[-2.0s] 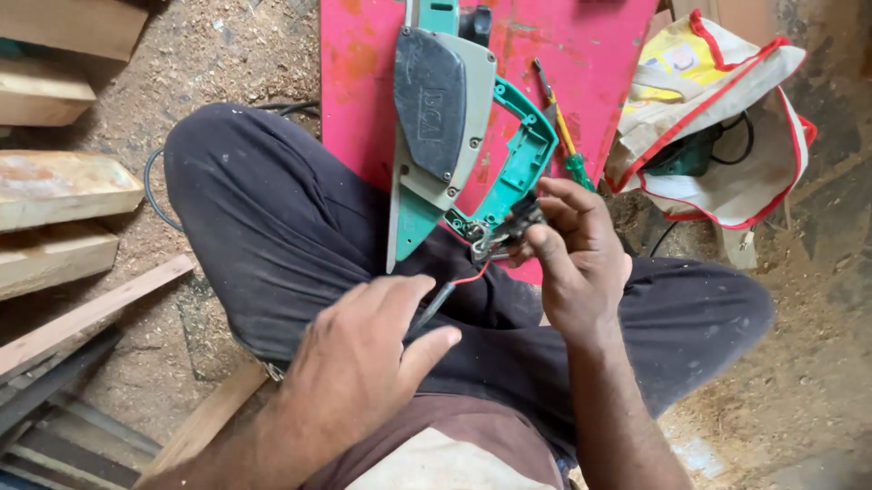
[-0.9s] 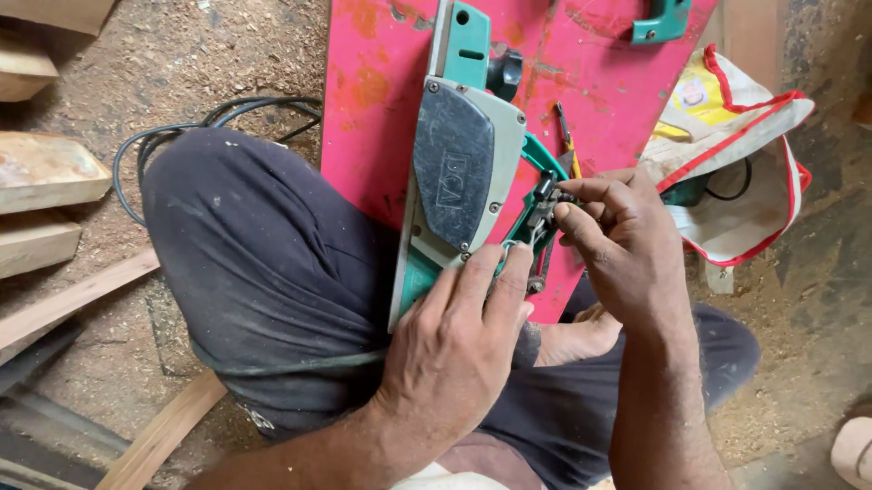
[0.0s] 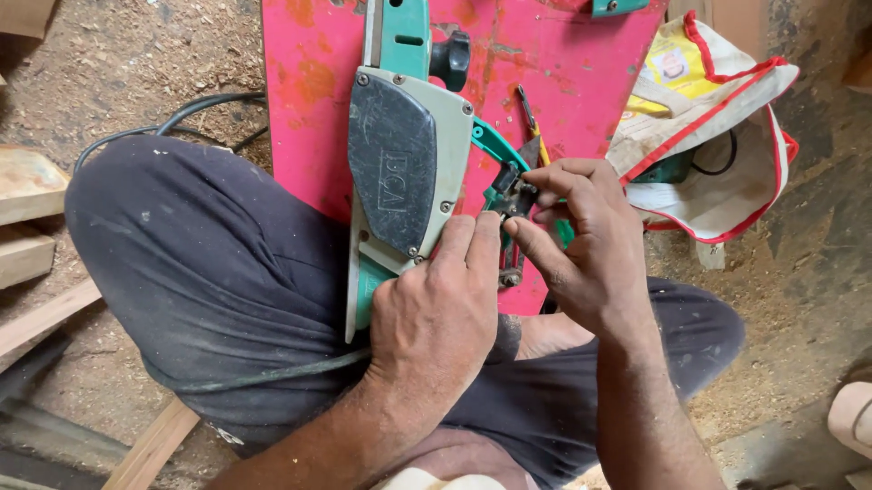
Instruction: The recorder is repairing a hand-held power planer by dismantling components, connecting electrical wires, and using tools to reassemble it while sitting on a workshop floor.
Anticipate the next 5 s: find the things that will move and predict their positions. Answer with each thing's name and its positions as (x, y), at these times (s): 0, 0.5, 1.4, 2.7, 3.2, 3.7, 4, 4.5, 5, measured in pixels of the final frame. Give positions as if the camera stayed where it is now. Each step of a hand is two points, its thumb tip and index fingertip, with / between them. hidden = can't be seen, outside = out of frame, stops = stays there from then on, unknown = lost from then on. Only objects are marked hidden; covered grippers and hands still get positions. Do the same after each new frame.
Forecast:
teal and grey power planer: (409, 174) (419, 168) (418, 169) (416, 190) (419, 189) (422, 185) (422, 181) (422, 179) (432, 176)
black trigger switch with wires: (514, 193) (511, 192) (511, 189) (514, 215) (526, 214) (519, 210) (517, 204) (517, 207) (511, 204)
grey power cord: (293, 373) (292, 366) (302, 350) (285, 415) (288, 423) (300, 403) (302, 388) (301, 392) (289, 371)
left hand: (484, 255)/(485, 221) (485, 254)/(479, 234) (481, 261)/(488, 220) (475, 300)/(478, 272) (496, 331)/(461, 285) (492, 302)/(482, 260) (481, 304)/(490, 273) (501, 299)/(489, 282) (482, 307)/(472, 304)
right hand: (513, 226)/(535, 178) (519, 223)/(525, 177) (521, 203)/(512, 195) (524, 214)/(517, 201) (531, 216)/(523, 204) (525, 212)/(519, 197) (524, 209)/(516, 194) (524, 208)/(517, 195) (527, 209)/(525, 202)

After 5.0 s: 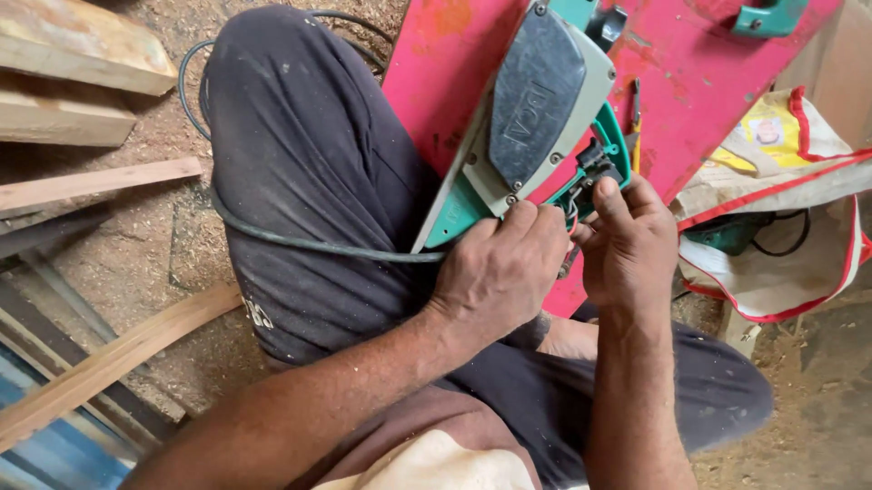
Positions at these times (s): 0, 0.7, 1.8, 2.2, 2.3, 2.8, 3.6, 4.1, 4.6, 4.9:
teal and grey power planer: (534, 125) (536, 132) (525, 135) (521, 143) (522, 140) (520, 141) (526, 142) (526, 145) (537, 145) (539, 140)
grey power cord: (354, 252) (360, 254) (390, 263) (362, 263) (359, 263) (339, 264) (345, 260) (333, 265) stops
left hand: (550, 246)/(541, 242) (594, 283)/(543, 207) (549, 255)/(562, 223) (502, 268)/(524, 230) (501, 265)/(518, 232) (495, 258)/(507, 237) (500, 254)/(508, 236) (479, 261)/(492, 240) (485, 262)/(489, 242) (480, 264)/(484, 240)
right hand: (609, 180)/(606, 178) (611, 186)/(616, 163) (605, 184)/(602, 170) (584, 204)/(605, 162) (564, 217)/(604, 158) (549, 209)/(610, 153) (556, 215)/(612, 161) (556, 218)/(610, 164) (510, 255)/(550, 248) (514, 252)/(547, 246)

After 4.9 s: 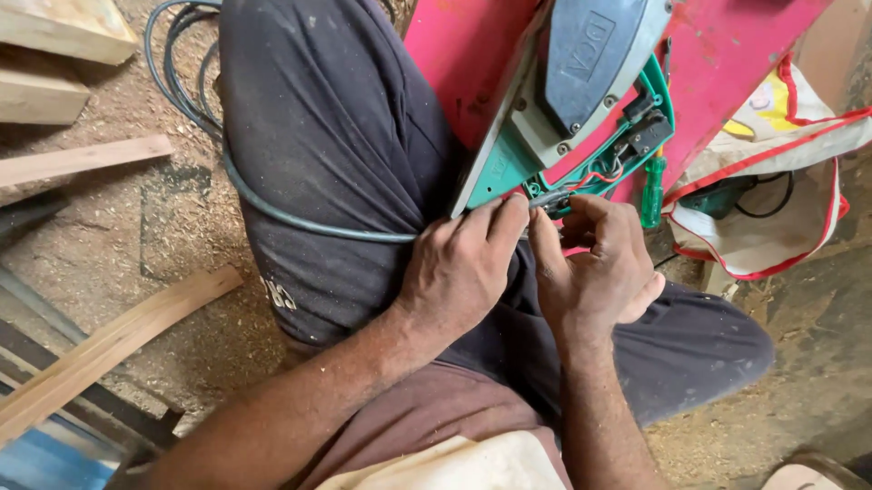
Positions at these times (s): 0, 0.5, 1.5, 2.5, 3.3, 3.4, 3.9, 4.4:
teal and grey power planer: (575, 93) (566, 102) (572, 109) (566, 110) (540, 128) (532, 141) hidden hidden
grey power cord: (347, 233) (342, 244) (331, 231) (325, 232) (311, 222) (310, 220) (185, 221) (323, 202)
left hand: (512, 226)/(516, 201) (505, 225)/(511, 198) (536, 214)/(519, 202) (532, 214)/(512, 204) (521, 200)/(509, 180) (516, 200)/(512, 174) (496, 213)/(496, 209) (499, 187)/(494, 194)
right hand: (538, 215)/(574, 207) (531, 213)/(552, 202) (545, 222)/(567, 204) (540, 229)/(550, 215) (537, 216)/(541, 201) (537, 213)/(544, 206) unknown

